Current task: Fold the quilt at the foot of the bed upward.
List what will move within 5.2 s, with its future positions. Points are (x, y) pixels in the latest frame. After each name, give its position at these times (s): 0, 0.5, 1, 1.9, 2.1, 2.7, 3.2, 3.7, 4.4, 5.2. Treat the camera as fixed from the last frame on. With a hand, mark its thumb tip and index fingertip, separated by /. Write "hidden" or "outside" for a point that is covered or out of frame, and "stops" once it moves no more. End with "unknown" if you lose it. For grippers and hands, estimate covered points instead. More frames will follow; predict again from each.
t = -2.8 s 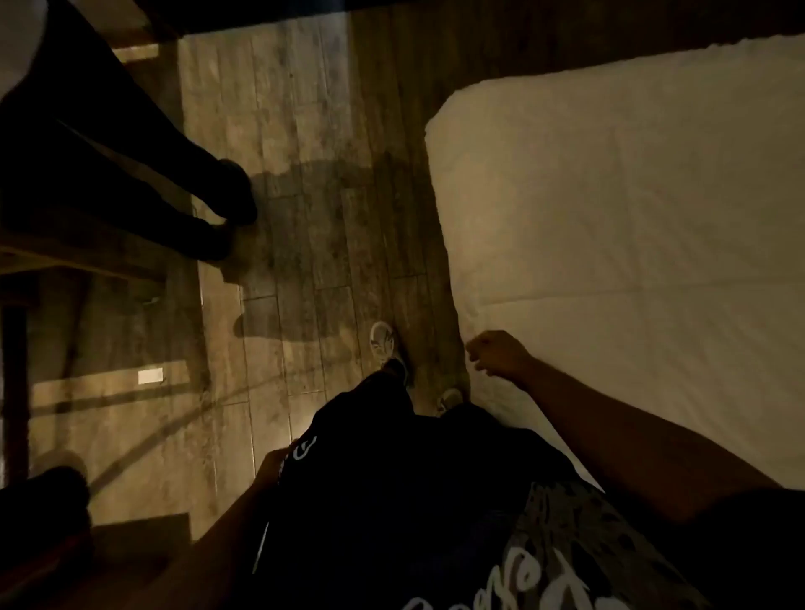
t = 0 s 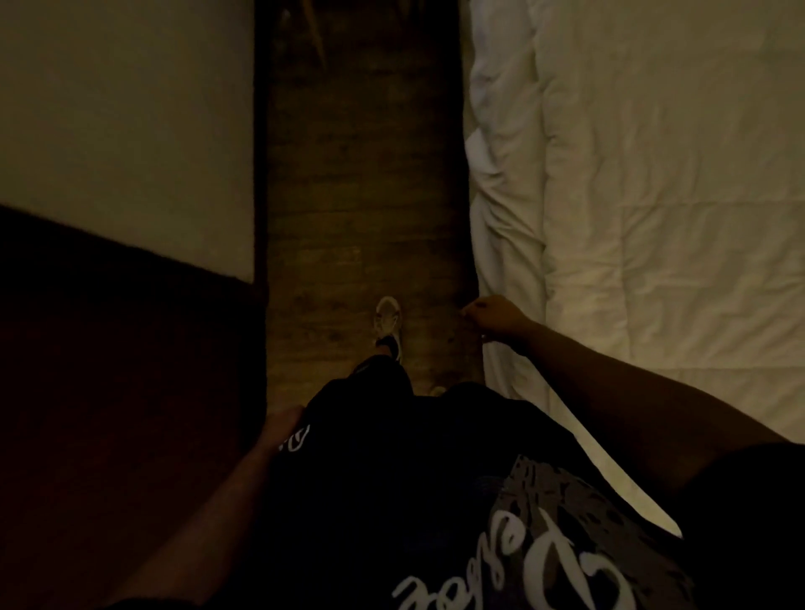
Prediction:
white quilt: (692, 201) (692, 201) (692, 201) (692, 201) (692, 201) (692, 201) (701, 343) (715, 327) (795, 190) (784, 64)
right hand: (466, 312)/(474, 324) (522, 307)/(514, 316) (575, 258)/(564, 261) (537, 186)/(527, 200) (545, 201)/(530, 210) (564, 349)/(556, 355) (582, 518)/(551, 506) (606, 530)/(572, 522) (742, 343)/(757, 349) (803, 189)/(795, 209)

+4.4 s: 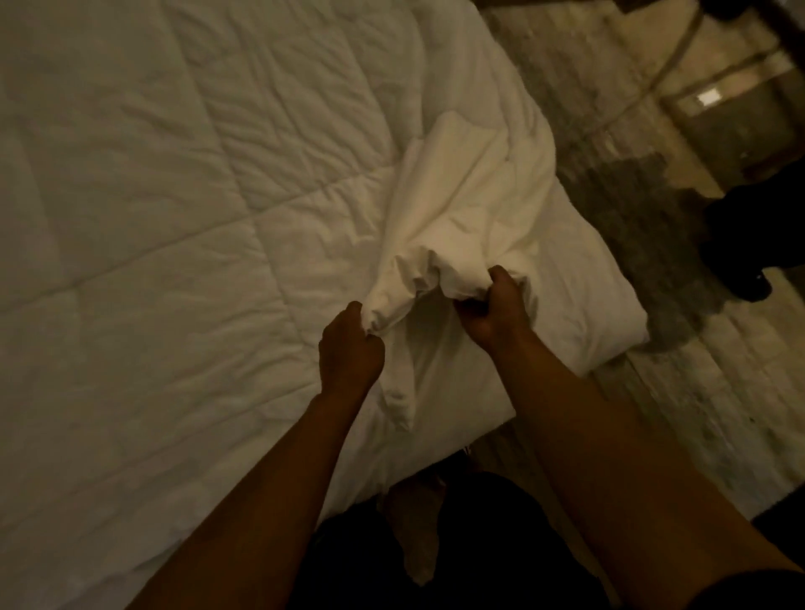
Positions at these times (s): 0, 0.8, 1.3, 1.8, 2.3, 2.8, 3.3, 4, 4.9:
white quilt: (239, 214) outside (2, 354) (5, 393) (63, 386) (87, 394) (126, 388) (121, 380) (133, 311)
left hand: (363, 340)/(364, 330) (263, 419)/(278, 398) unknown
right hand: (477, 270)/(474, 253) (312, 285)/(326, 274) unknown

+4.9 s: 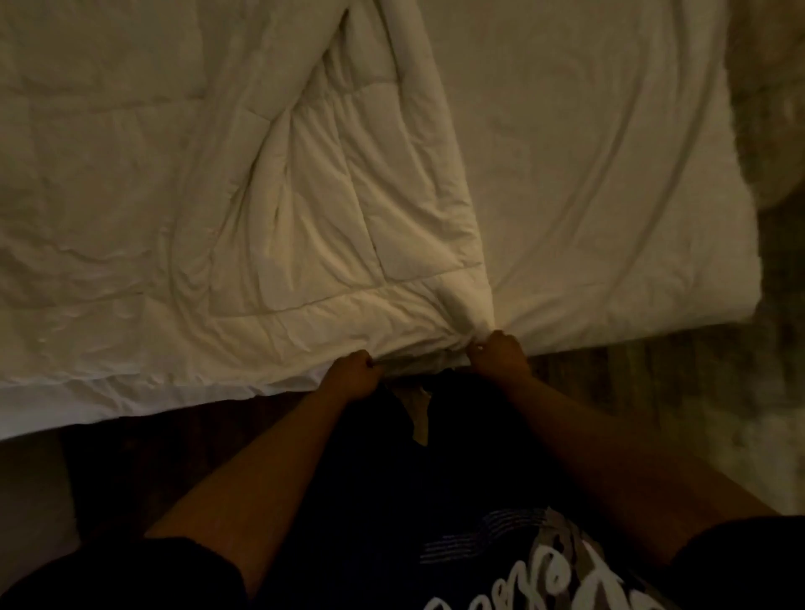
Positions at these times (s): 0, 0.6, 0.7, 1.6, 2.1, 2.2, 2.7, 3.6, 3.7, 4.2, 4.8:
white quilt: (233, 170) (233, 170) (233, 170) (233, 170) (241, 134) (242, 133) (213, 148) (248, 164) (252, 156) stops
left hand: (378, 365)/(368, 371) (317, 365)/(312, 371) (305, 355)/(299, 360) (225, 105)/(193, 110) (232, 88)/(223, 102) (196, 62)/(200, 83) (108, 120)/(118, 157) (147, 209)/(105, 193) (189, 194)/(155, 164) (312, 101)/(291, 62) (306, 197)/(279, 165)
right hand: (470, 350)/(481, 350) (428, 391)/(431, 395) (407, 372)/(413, 372) (246, 67)/(267, 50) (207, 17)/(274, 31) (194, 2)/(247, 0) (93, 66)/(138, 38) (320, 185)/(336, 157) (321, 174)/(334, 145) (356, 59)/(360, 30) (387, 149)/(411, 122)

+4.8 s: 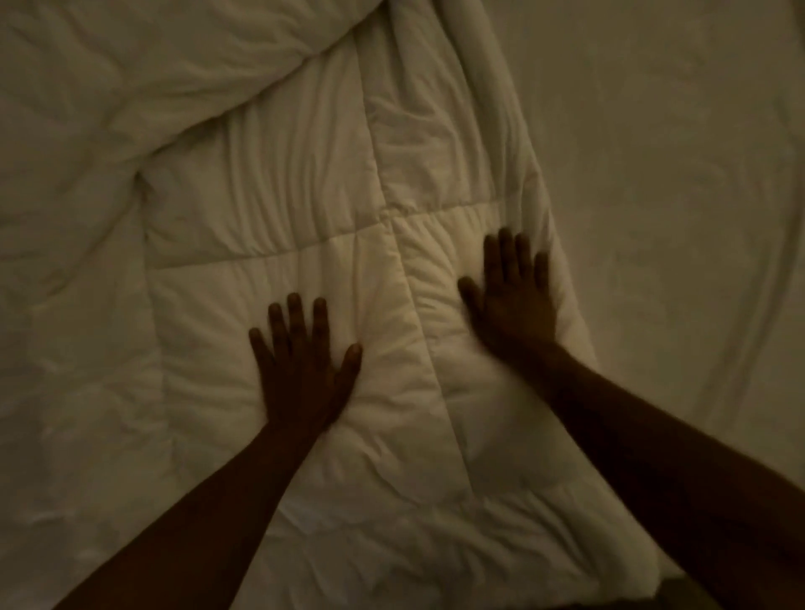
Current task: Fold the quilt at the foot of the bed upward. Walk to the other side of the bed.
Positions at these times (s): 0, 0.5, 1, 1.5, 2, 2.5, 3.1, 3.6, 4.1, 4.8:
left hand: (351, 355)/(312, 310) (320, 605)/(282, 540) outside outside outside outside outside outside outside outside
right hand: (470, 290)/(499, 249) (511, 555)/(546, 504) outside outside outside outside outside outside outside outside

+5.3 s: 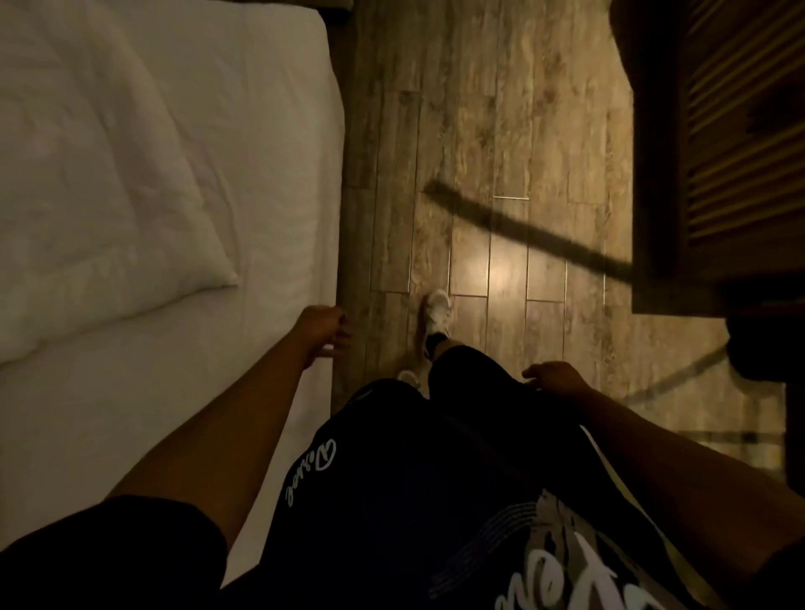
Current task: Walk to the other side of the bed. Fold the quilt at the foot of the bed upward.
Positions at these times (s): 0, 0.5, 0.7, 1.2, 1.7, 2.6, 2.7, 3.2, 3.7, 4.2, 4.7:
left hand: (346, 315)/(351, 323) (310, 163)/(311, 177) (292, 145)/(295, 158) outside outside outside outside outside outside outside outside
right hand: (528, 368)/(528, 365) (481, 151)/(475, 164) (445, 69)/(439, 81) outside outside outside outside outside outside outside outside

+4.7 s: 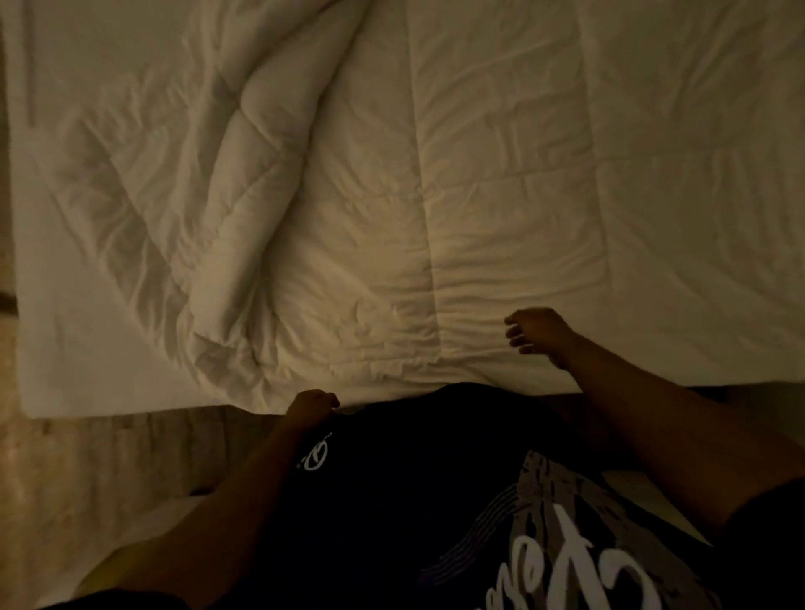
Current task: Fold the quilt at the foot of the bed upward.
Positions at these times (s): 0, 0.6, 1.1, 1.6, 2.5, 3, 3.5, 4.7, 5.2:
white quilt: (440, 189) (440, 189) (440, 189) (258, 151) (437, 104) (464, 151) (491, 196) (451, 226) (432, 233)
left hand: (330, 391)/(329, 389) (253, 345)/(256, 352) (135, 260)/(99, 290) (156, 243)/(146, 246) (360, 261)/(336, 234) unknown
right hand: (509, 319)/(506, 327) (378, 293)/(385, 302) (174, 253)/(164, 224) (114, 247)/(144, 202) (334, 169)/(335, 172) unknown

